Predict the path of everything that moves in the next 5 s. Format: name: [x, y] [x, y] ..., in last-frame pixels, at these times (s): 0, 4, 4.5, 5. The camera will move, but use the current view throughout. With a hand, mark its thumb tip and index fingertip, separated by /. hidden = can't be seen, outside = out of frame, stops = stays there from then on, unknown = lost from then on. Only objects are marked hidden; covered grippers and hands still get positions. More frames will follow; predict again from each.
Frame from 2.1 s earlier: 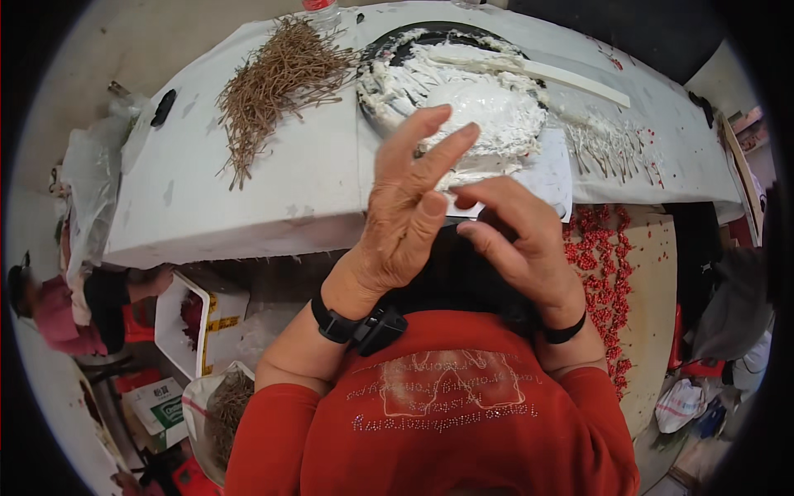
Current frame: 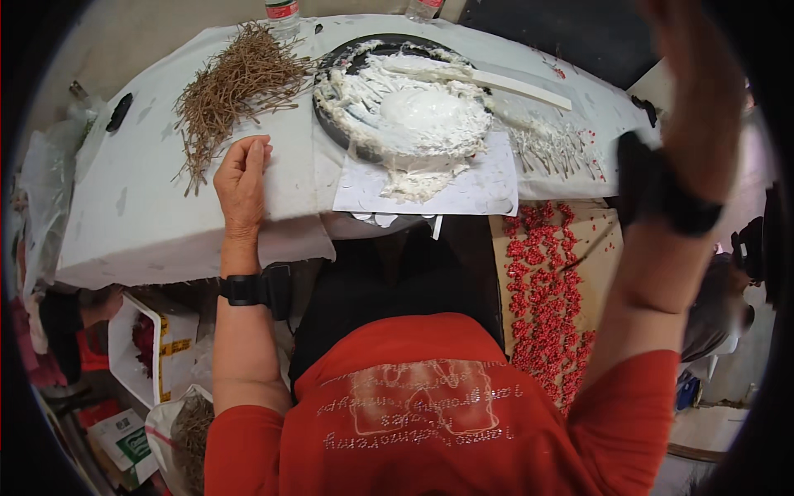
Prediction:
forked brown twig: hidden [445, 137] [461, 117] [454, 138]
right hand: [658, 4]/outside [477, 138]/[475, 136] [497, 122]/[501, 120] [478, 136]/[485, 139]

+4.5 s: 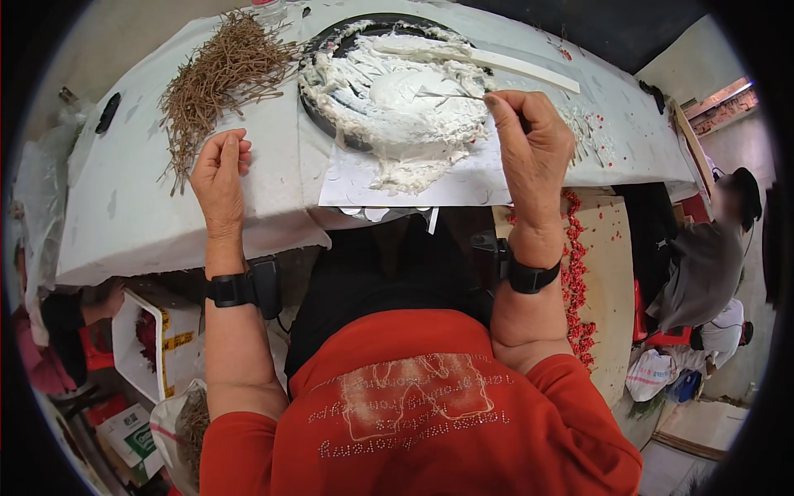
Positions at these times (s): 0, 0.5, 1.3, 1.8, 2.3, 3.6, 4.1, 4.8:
forked brown twig: [452, 97] [443, 120] [447, 109] [443, 101] [450, 97] [540, 99] [616, 139] hidden
right hand: [490, 101]/[495, 100] [468, 117]/[476, 120] [477, 105]/[487, 107] [477, 100]/[481, 111] [484, 101]/[491, 107] [544, 106]/[547, 107] [628, 151]/[628, 156] [623, 177]/[628, 174]

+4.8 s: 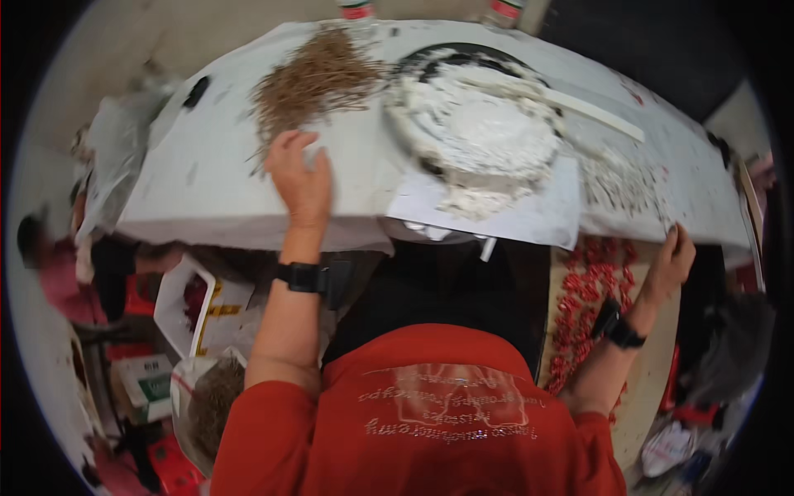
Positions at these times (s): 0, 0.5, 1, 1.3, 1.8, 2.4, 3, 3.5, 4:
forked brown twig: hidden hidden hidden hidden [342, 152] [362, 153] [521, 150] [507, 148] [504, 146]
small bunch of brown twigs: hidden hidden [321, 134] [311, 148] [317, 147] [309, 166] stops
left hand: [321, 154]/[314, 135] [289, 155]/[282, 137] [333, 138]/[332, 133] [290, 136]/[300, 137] [307, 134]/[315, 141] [296, 135]/[303, 146] stops
right hand: [674, 228]/[679, 225] [620, 224]/[615, 219] [508, 239]/[506, 236] [484, 249]/[484, 245] [370, 162]/[377, 148] [403, 160]/[401, 155] [546, 167]/[548, 162] [532, 165]/[531, 163] [527, 167]/[527, 165]

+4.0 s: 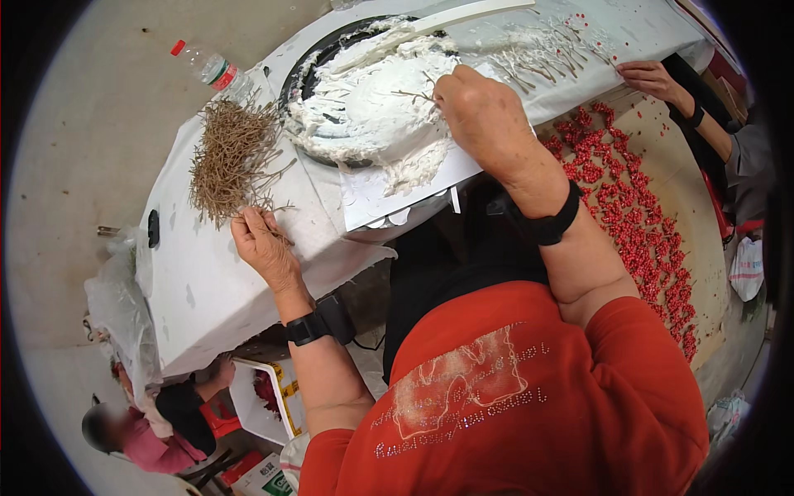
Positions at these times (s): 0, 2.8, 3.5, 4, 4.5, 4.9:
forked brown twig: [414, 95] [403, 100] [422, 91] [431, 65] [408, 102] [420, 96]
right hand: [449, 98]/[447, 97] [437, 101]/[432, 96] [455, 99]/[445, 95] [467, 73]/[456, 65] [447, 94]/[436, 91] [460, 87]/[448, 81]

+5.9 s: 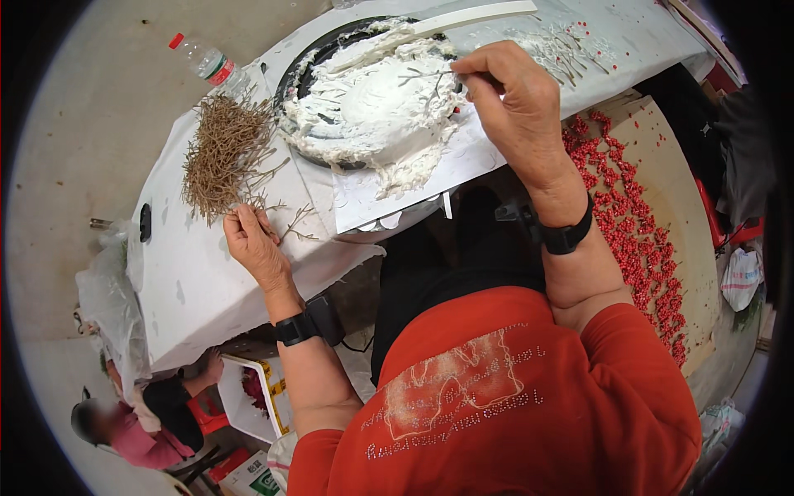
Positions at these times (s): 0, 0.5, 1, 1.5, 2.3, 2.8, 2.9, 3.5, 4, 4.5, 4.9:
forked brown twig: [429, 77] [432, 87] [504, 42] [592, 37] hidden hidden hidden hidden hidden hidden hidden
small bunch of brown twigs: [262, 217] [261, 216] [254, 220] [255, 219] hidden hidden hidden [258, 194] [251, 216] [252, 217] [241, 228]
left hand: [239, 204]/[250, 211] [238, 204]/[249, 211] [235, 208]/[246, 213] [235, 209]/[245, 216] [238, 210]/[246, 213] [272, 194]/[272, 193] [294, 196]/[288, 192] [278, 194]/[274, 194] [253, 198]/[255, 198] [255, 202]/[256, 200] [240, 210]/[241, 212]
right hand: [474, 75]/[463, 66] [472, 78]/[461, 67] [543, 44]/[536, 33] [617, 52]/[615, 47] [628, 74]/[632, 63] [581, 97]/[575, 86] [577, 98]/[571, 87] [519, 130]/[510, 121] [321, 215]/[306, 203] [292, 226]/[286, 222] [273, 253]/[265, 245]

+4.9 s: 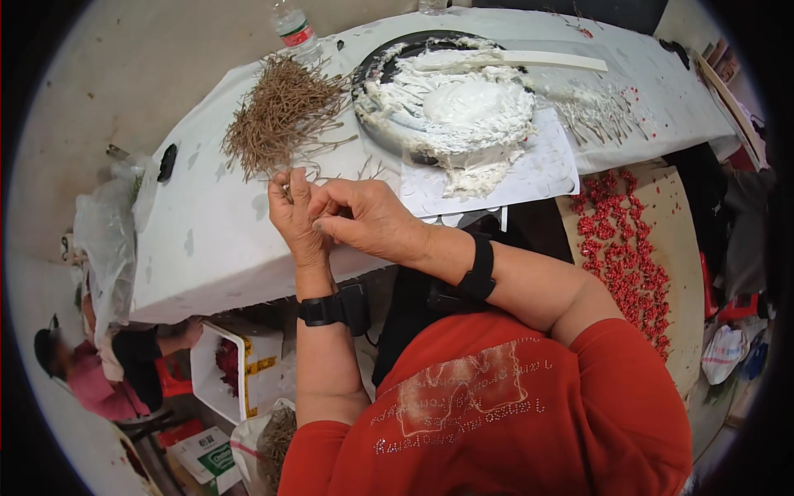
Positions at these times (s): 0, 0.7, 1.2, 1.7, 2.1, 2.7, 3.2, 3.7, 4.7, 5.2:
forked brown twig: hidden hidden hidden [526, 83] [560, 65] [549, 81] [547, 86] [518, 85] [521, 84] [496, 98]
small bunch of brown twigs: [288, 190] [286, 184] [297, 178] [328, 174] [333, 177] [336, 182] stops
left hand: [294, 170]/[291, 174] [280, 172]/[282, 179] [294, 174]/[295, 173] [340, 170]/[331, 171] [347, 170]/[335, 173] [347, 175]/[340, 184] [350, 182]/[344, 182] stops
right hand: [323, 222]/[317, 211] [320, 235]/[306, 223] [329, 213]/[320, 203] [499, 118]/[491, 103] [561, 97]/[568, 69] [564, 106]/[565, 85] [567, 105]/[568, 89] [557, 96]/[550, 87] [553, 94]/[552, 90] [518, 98]/[518, 96]

